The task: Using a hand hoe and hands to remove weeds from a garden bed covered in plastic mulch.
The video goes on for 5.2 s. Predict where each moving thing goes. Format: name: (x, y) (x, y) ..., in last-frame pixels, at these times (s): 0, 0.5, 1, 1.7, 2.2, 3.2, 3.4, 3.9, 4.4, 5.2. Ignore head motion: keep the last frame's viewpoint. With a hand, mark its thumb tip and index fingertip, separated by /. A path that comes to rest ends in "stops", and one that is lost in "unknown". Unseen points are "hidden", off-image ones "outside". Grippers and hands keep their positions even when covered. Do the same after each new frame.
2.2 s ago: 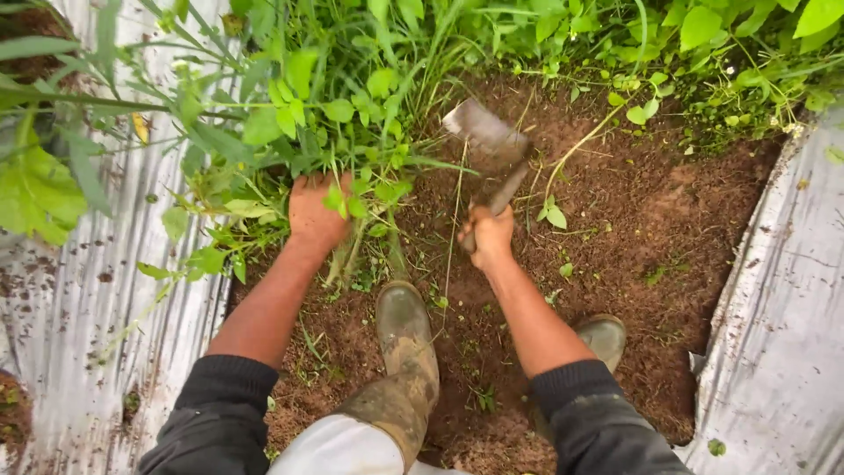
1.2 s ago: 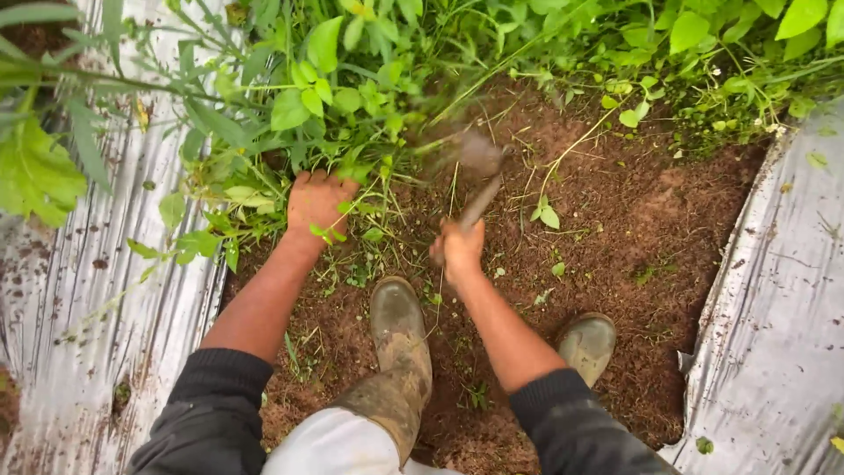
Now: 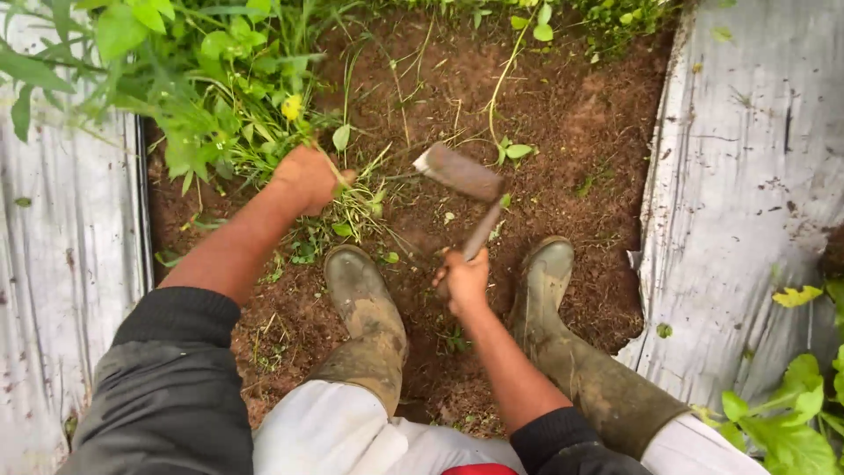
hand hoe with wooden handle: (489, 205) (509, 200) (485, 160) (382, 191) (337, 161) (339, 88) (356, 73) (394, 77) (351, 108) (328, 128)
bunch of grassy and leafy weeds: (244, 132) (288, 180) (211, 204) (207, 206) (134, 215) (153, 114) (166, 121) (160, 127) (156, 132) (122, 180)
left hand: (313, 194)/(338, 184) (353, 267)/(403, 238) (293, 217)/(286, 198) (292, 216)/(297, 199) (217, 199)/(211, 176) (240, 128)/(305, 71) (254, 130)/(257, 99) (271, 136)/(271, 125) (268, 135)/(269, 126) (235, 169)/(232, 159)
right hand: (448, 255)/(461, 251) (469, 240)/(482, 237) (437, 194)/(445, 193) (361, 255)/(376, 244) (334, 225)/(349, 213) (326, 156)/(336, 146) (339, 138)/(354, 127) (360, 136)/(374, 125) (347, 177)/(358, 163) (317, 187)/(330, 174)

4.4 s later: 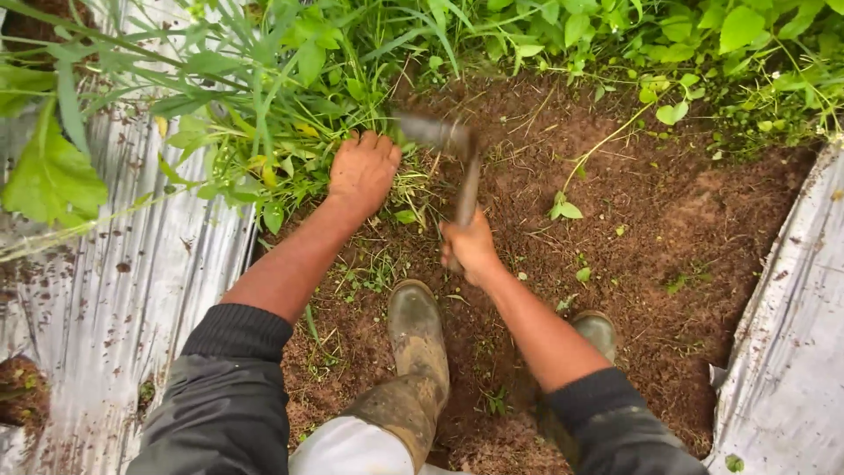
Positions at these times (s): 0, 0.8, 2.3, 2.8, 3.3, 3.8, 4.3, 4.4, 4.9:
hand hoe with wooden handle: (464, 164) (440, 180) (473, 165) (419, 183) (435, 183) (451, 186) (414, 236) (417, 230) (518, 199)
bunch of grassy and leafy weeds: (290, 152) (254, 188) (222, 224) (206, 229) (207, 230) (214, 234) (234, 219) (235, 206) (266, 284)
left hand: (380, 171)/(384, 162) (345, 196)/(346, 187) (311, 221)/(317, 205) (287, 225)/(295, 210) (281, 231)/(297, 214) (288, 234)/(303, 220) (320, 226)/(331, 195) (315, 227)/(325, 207) (354, 281)/(354, 275)
right hand: (444, 226)/(455, 214) (415, 232)/(429, 220) (433, 207)/(449, 202) (393, 237)/(407, 225) (413, 240)/(429, 230) (413, 235)/(424, 226) (396, 294)/(405, 283) (401, 292)/(410, 283) (470, 236)/(482, 230)

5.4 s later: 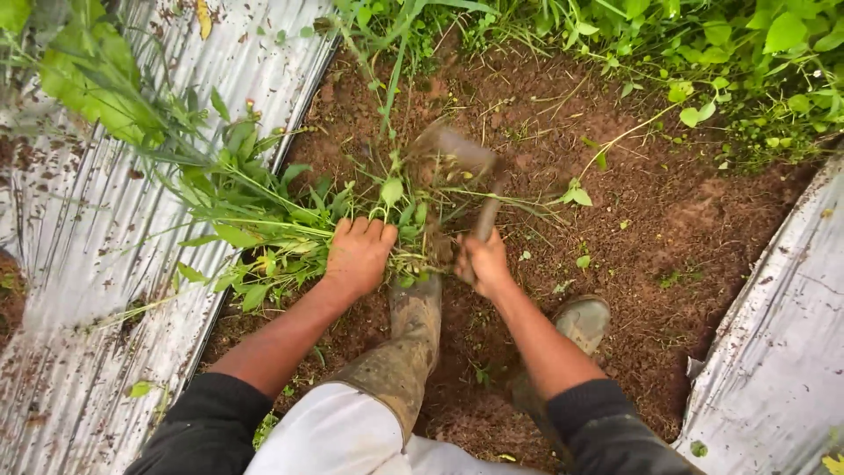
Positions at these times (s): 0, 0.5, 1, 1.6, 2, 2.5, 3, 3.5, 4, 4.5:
hand hoe with wooden handle: (483, 190) (457, 182) (463, 192) (533, 232) (530, 208) (514, 263) (507, 253) (568, 265) (509, 275) (486, 195)
bunch of grassy and leafy weeds: (283, 227) (298, 242) (305, 238) (344, 229) (345, 229) (382, 195) (379, 183) (349, 221) (356, 219) (279, 218)
left hand: (379, 249)/(383, 238) (387, 270)/(393, 255) (392, 266)/(402, 252) (436, 269)/(446, 257) (439, 265)/(445, 258) (464, 258)/(521, 251) (447, 254)/(471, 224) (449, 254)/(456, 242) (443, 257)/(455, 244) (380, 210)/(385, 188)
right hand: (463, 238)/(472, 232) (458, 245)/(467, 228) (472, 257)/(481, 237) (516, 289)/(527, 276) (502, 255)/(511, 246) (485, 312)/(496, 298) (483, 308)/(492, 295) (516, 288)/(527, 288) (470, 320)/(480, 314) (463, 274)/(475, 257)

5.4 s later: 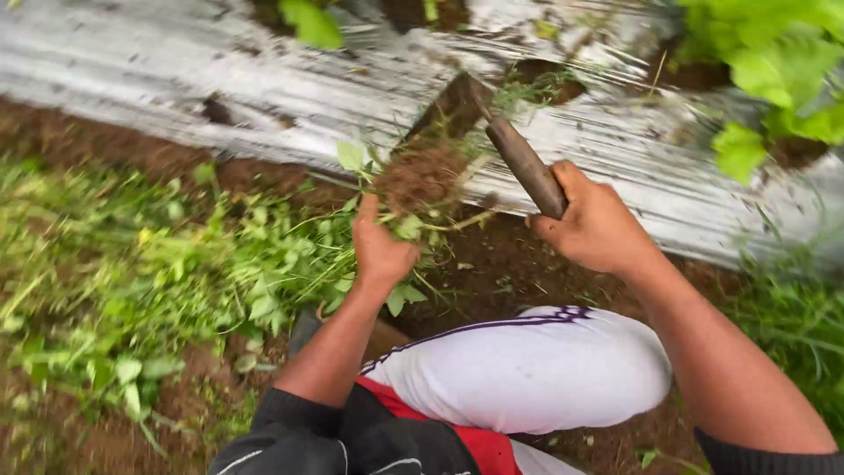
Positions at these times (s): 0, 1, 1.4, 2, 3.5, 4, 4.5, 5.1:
hand hoe with wooden handle: (494, 125) (570, 96) (791, 222) (748, 291) (705, 306) (691, 248) (772, 170) (805, 149)
left hand: (419, 232)/(400, 186) (392, 182)/(385, 155) (550, 237)/(573, 199) (575, 261)/(585, 254) (554, 250)/(573, 256) (577, 145)/(583, 146) (625, 137)/(668, 132) (663, 95)/(671, 92)
right hand: (540, 224)/(548, 191) (545, 198)/(560, 184) (683, 260)/(709, 265) (673, 316)/(695, 319) (650, 318)/(654, 323) (645, 257)/(656, 263) (727, 163)/(730, 169) (747, 152)/(753, 158)

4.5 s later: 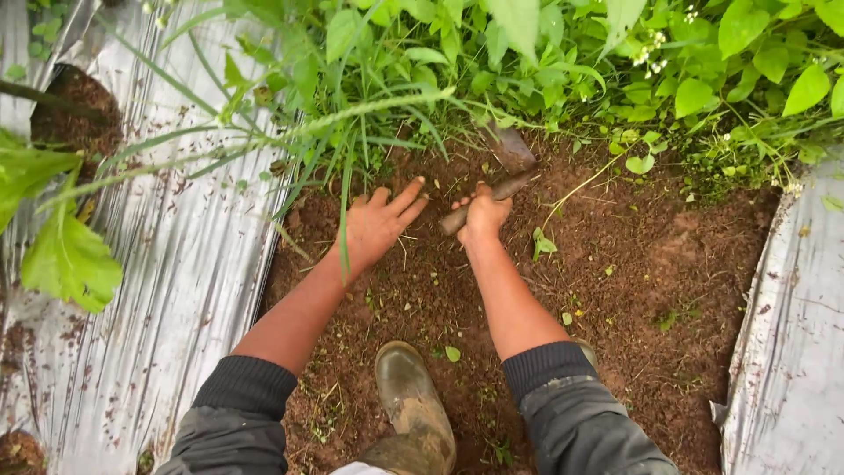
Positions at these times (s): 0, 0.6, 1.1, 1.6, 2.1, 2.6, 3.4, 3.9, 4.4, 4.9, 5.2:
hand hoe with wooden handle: (512, 174) (520, 149) (557, 77) (460, 118) (468, 108) (440, 170) (571, 138) (541, 185) (515, 236) (524, 247) (512, 260)
bunch of long thin-stemmed weeds: (396, 73) (396, 73) (396, 73) (396, 73) (299, 109) (283, 166) (305, 229) (283, 236) (295, 326) (302, 325) (296, 313)
left hand: (390, 219)/(417, 200) (397, 164)/(401, 158) (451, 149)/(514, 131) (365, 123)/(426, 76) (365, 128)/(357, 121) (358, 148)/(353, 144) (356, 197)/(352, 196) (357, 247)/(353, 238) (367, 314)/(379, 276) (393, 383)/(410, 371) (394, 313)/(389, 280)
right hand: (480, 185)/(487, 187) (487, 171)/(495, 171) (502, 120)/(528, 110) (442, 176)/(463, 140) (462, 181)/(478, 158) (473, 205)/(473, 186) (528, 171)/(550, 170) (504, 227)/(523, 219) (488, 270)/(505, 261) (493, 283)/(511, 276) (485, 293)/(501, 286)

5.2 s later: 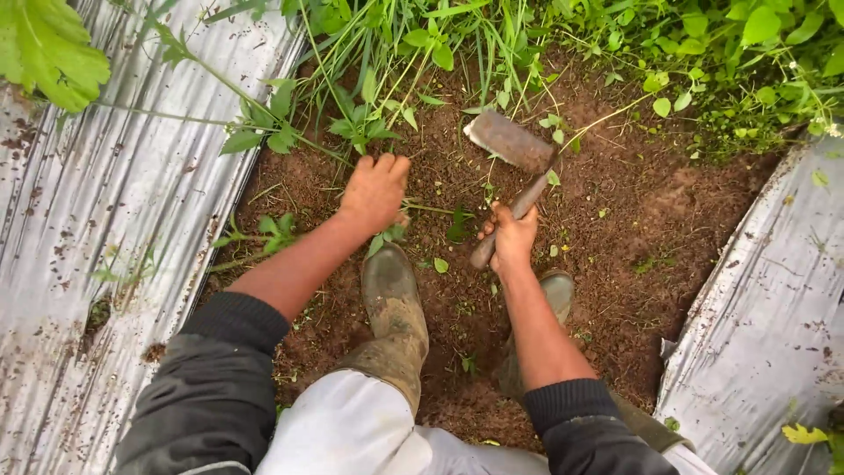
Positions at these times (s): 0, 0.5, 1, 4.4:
hand hoe with wooden handle: (531, 175) (515, 189) (518, 196) (729, 143)
bunch of long thin-stemmed weeds: (297, 185) (250, 174) (263, 278) hidden
left hand: (396, 212)/(397, 177) (354, 212)/(361, 192) (358, 250)/(364, 219) (304, 226)/(290, 219)
right hand: (497, 205)/(513, 202) (494, 217)/(502, 217) (484, 223)/(492, 226) (731, 192)/(727, 176)

